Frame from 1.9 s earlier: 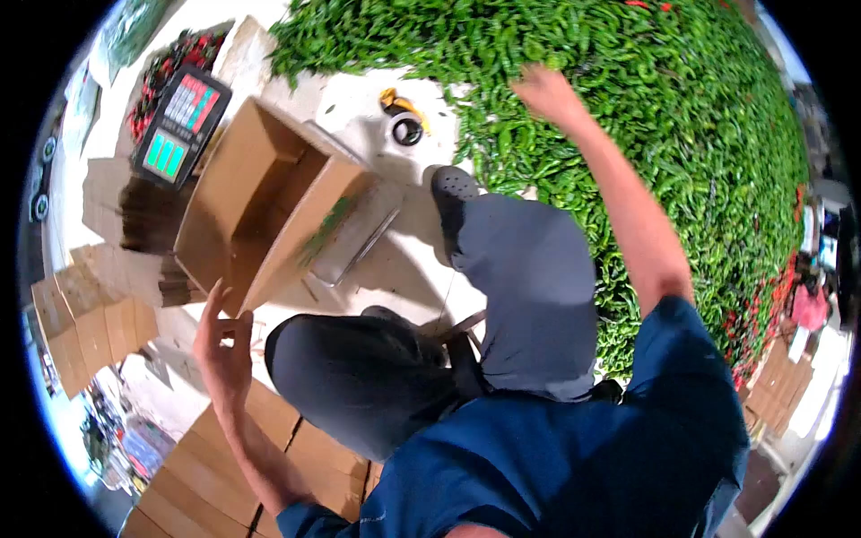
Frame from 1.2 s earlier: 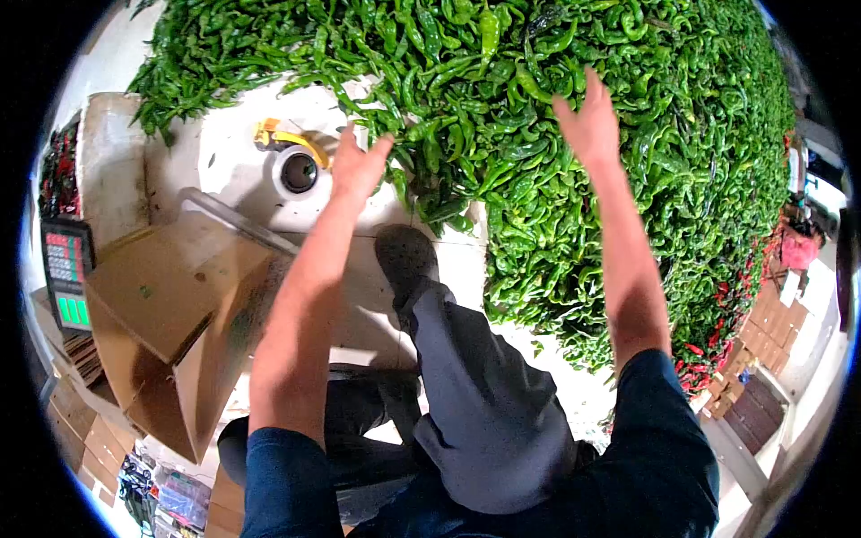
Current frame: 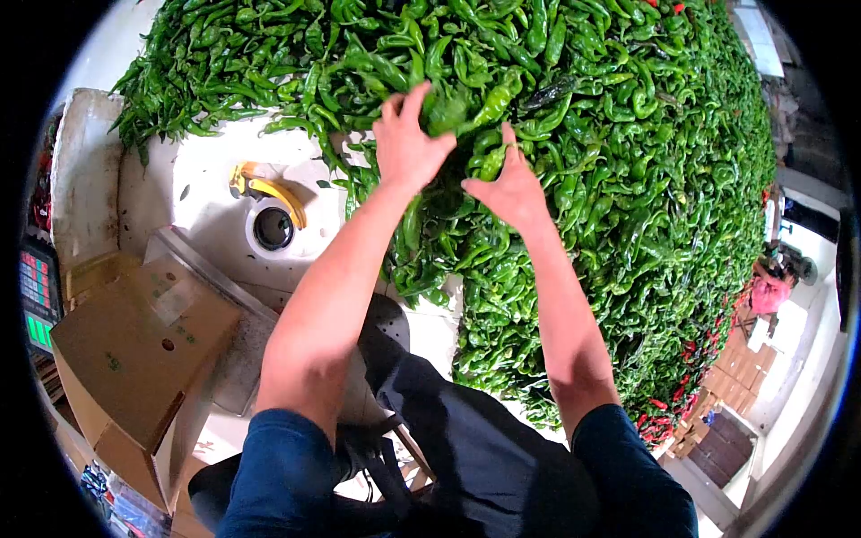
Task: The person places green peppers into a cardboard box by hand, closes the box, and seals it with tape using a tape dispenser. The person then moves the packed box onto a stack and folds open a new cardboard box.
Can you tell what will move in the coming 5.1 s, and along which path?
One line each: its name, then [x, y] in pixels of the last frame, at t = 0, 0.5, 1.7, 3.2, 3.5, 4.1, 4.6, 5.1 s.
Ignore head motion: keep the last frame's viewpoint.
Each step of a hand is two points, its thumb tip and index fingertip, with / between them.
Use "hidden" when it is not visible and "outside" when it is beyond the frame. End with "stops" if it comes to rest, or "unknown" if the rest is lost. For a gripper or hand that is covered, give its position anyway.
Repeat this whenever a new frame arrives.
bunch of green peppers: [464, 132] [462, 170] hidden hidden hidden hidden hidden hidden
bunch of green peppers: hidden hidden hidden hidden hidden [438, 24] [447, 62] [476, 179]
left hand: [445, 136]/[424, 87] [457, 202]/[421, 144] unknown
right hand: [470, 186]/[513, 126] [459, 212]/[502, 165] unknown

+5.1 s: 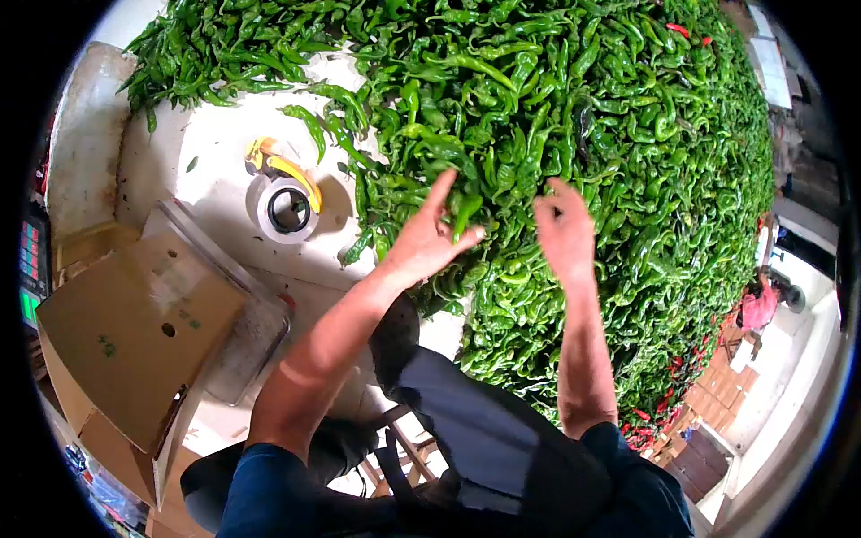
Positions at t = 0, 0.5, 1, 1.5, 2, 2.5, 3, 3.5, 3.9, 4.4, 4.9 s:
bunch of green peppers: [495, 182] [481, 153] [493, 158] [501, 160] [506, 160] [536, 158] hidden [158, 365] [158, 365] hidden hidden
left hand: [480, 233]/[451, 175] [440, 139]/[401, 109] [475, 174]/[453, 124] [480, 191]/[470, 129] [495, 196]/[493, 138] [525, 251]/[529, 145] unknown
right hand: [540, 201]/[556, 179] [526, 132]/[558, 98] [522, 177]/[543, 135] [497, 197]/[537, 141] [506, 197]/[531, 143] [551, 255]/[595, 155] unknown

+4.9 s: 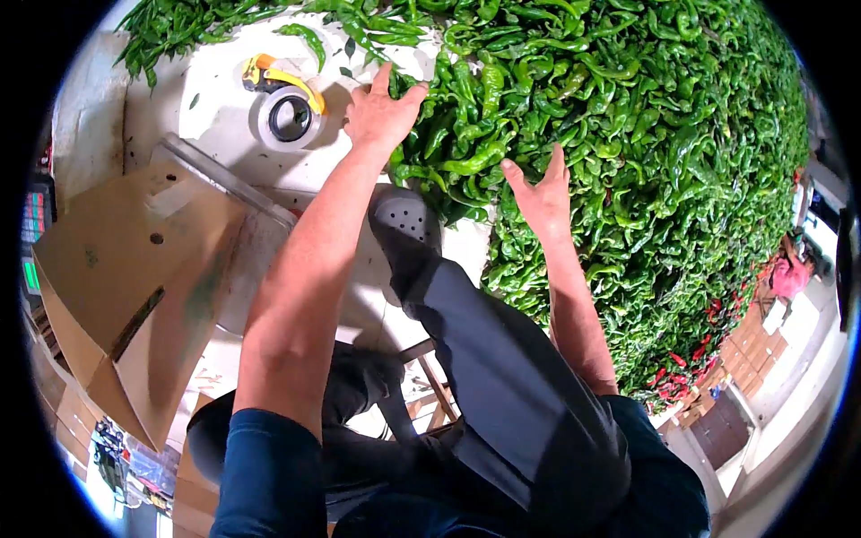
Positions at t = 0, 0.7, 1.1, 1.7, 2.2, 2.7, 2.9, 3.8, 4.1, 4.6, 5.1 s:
bunch of green peppers: [464, 128] [486, 131] [489, 135] [495, 143] [553, 151] hidden [101, 333] [142, 309] [142, 309] hidden hidden
left hand: [424, 92]/[386, 66] [491, 156]/[467, 100] [487, 149]/[471, 96] [493, 163]/[487, 113] [543, 237]/[554, 107] unknown
right hand: [502, 165]/[562, 149] [467, 176]/[532, 122] [462, 173]/[522, 123] [470, 181]/[510, 127] [505, 240]/[608, 163] unknown

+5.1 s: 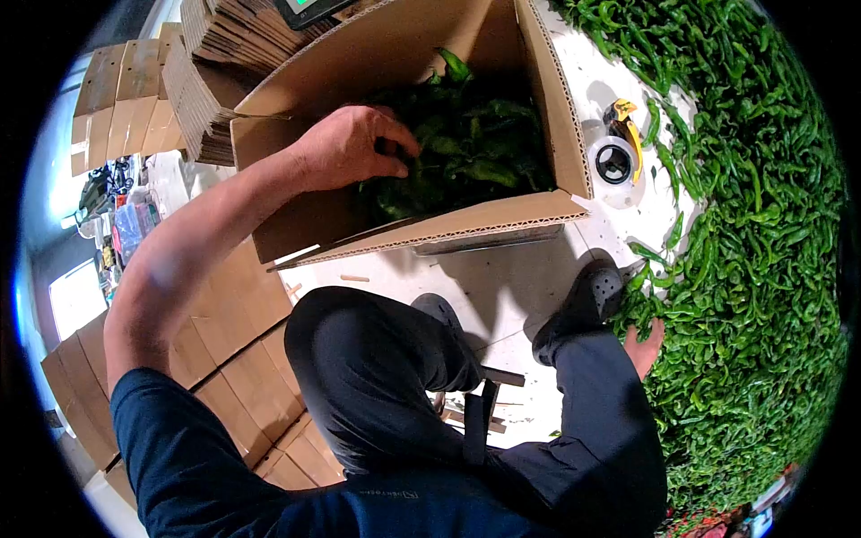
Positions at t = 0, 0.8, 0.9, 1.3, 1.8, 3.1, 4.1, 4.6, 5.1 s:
bunch of green peppers: hidden hidden hidden hidden hidden [613, 349] [622, 354] [623, 358] [617, 376]
left hand: [401, 175]/[416, 149] [420, 173]/[414, 158] [417, 177]/[416, 161] [413, 153]/[404, 155] [428, 383]/[415, 363] [651, 269]/[641, 250] [652, 349]/[671, 317] [655, 358]/[665, 327] [620, 387]/[644, 366]
right hand: [633, 328]/[657, 319] [633, 328]/[651, 319] [633, 328]/[650, 319] [630, 328]/[651, 317] [639, 346]/[667, 347] [607, 399]/[613, 407] [656, 388]/[637, 361] [660, 376]/[639, 350] [638, 387]/[627, 363]

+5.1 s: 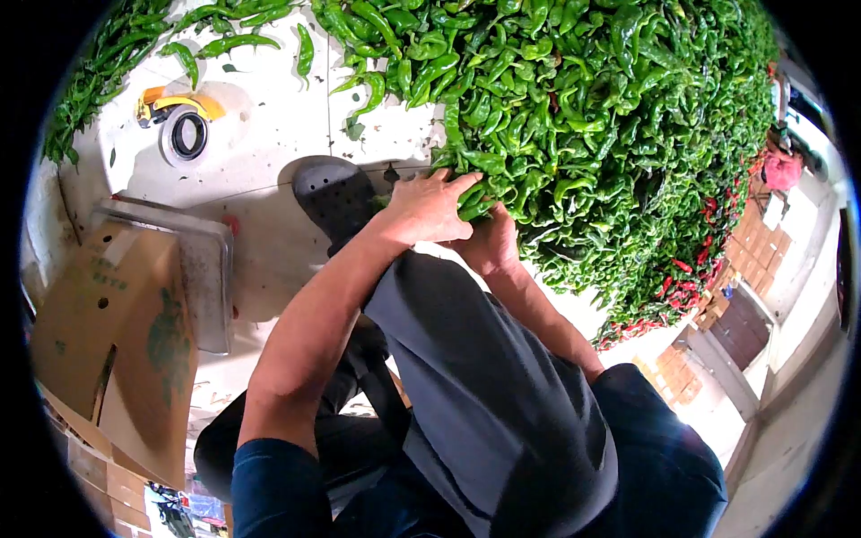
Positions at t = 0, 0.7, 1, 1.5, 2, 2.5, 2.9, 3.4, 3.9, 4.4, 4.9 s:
bunch of green peppers: [474, 199] [510, 176] [600, 147] hidden [129, 471] hidden hidden hidden hidden hidden hidden
small bunch of green peppers: hidden hidden hidden hidden hidden [418, 209] [418, 209] [406, 184] [413, 183] [411, 191] [410, 190]
left hand: [462, 228]/[469, 173] [492, 235]/[526, 154] [508, 382]/[733, 183] unknown
right hand: [493, 193]/[457, 185] [540, 167]/[507, 152] [719, 281]/[642, 88] unknown

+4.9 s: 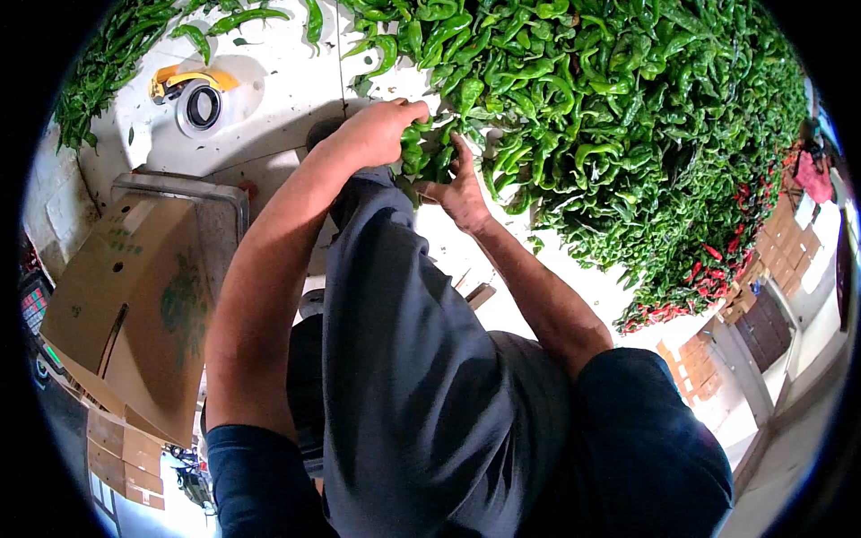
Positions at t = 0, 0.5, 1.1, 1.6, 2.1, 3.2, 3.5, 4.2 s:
small bunch of green peppers: [425, 151] [436, 156] [431, 148] [446, 177] [450, 166] [436, 139] [448, 143] [462, 92]
left hand: [397, 145]/[423, 121] [433, 166]/[445, 134] [443, 157]/[441, 134] [454, 188]/[457, 162] [453, 185]/[462, 164] [442, 168]/[430, 160] [442, 173]/[435, 154] [447, 123]/[450, 88]
right hand: [416, 189]/[449, 133] [426, 185]/[449, 138] [417, 186]/[437, 119] [429, 209]/[438, 160] [423, 191]/[437, 162] [410, 159]/[412, 146] [442, 154]/[414, 148] [423, 127]/[433, 91]

